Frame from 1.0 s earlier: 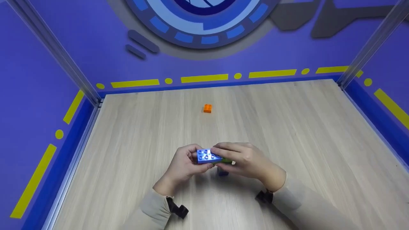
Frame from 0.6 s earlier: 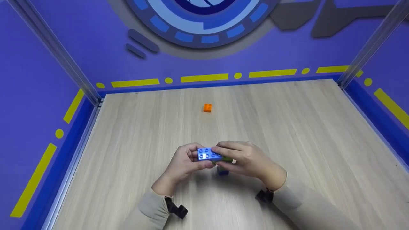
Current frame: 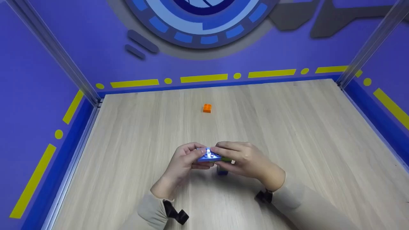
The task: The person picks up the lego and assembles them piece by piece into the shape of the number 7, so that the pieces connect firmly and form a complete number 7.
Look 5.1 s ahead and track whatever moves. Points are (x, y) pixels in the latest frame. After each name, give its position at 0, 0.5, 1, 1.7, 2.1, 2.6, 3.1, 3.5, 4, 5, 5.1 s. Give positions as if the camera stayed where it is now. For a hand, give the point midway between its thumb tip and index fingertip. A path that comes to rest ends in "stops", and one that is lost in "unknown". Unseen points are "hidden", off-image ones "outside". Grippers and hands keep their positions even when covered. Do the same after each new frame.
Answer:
small orange lego brick: (207, 109) (207, 109) (207, 109) (207, 109) (207, 109) (206, 112) (208, 115) (212, 118) (221, 118) (230, 141) (230, 143)
right hand: (216, 157) (215, 157) (218, 152) (225, 111) (215, 108) (211, 117) (213, 118) (216, 119) (224, 120) (234, 144) (234, 146)

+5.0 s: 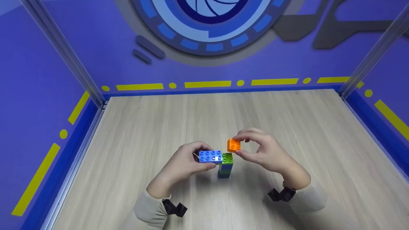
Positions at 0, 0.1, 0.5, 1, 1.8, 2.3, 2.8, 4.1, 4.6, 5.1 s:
small orange lego brick: (234, 145) (234, 147) (230, 155) (229, 155) (228, 155) (228, 155) (231, 153) (230, 130) stops
blue, green and red lego assembly: (220, 161) (220, 161) (219, 161) (220, 161) (219, 161) (219, 161) (222, 159) (226, 142) stops
left hand: (217, 161) (217, 161) (217, 161) (216, 161) (216, 161) (216, 161) (211, 158) (211, 134) stops
right hand: (237, 149) (236, 152) (233, 158) (230, 158) (229, 159) (230, 160) (232, 157) (236, 133) (234, 136) (234, 137)

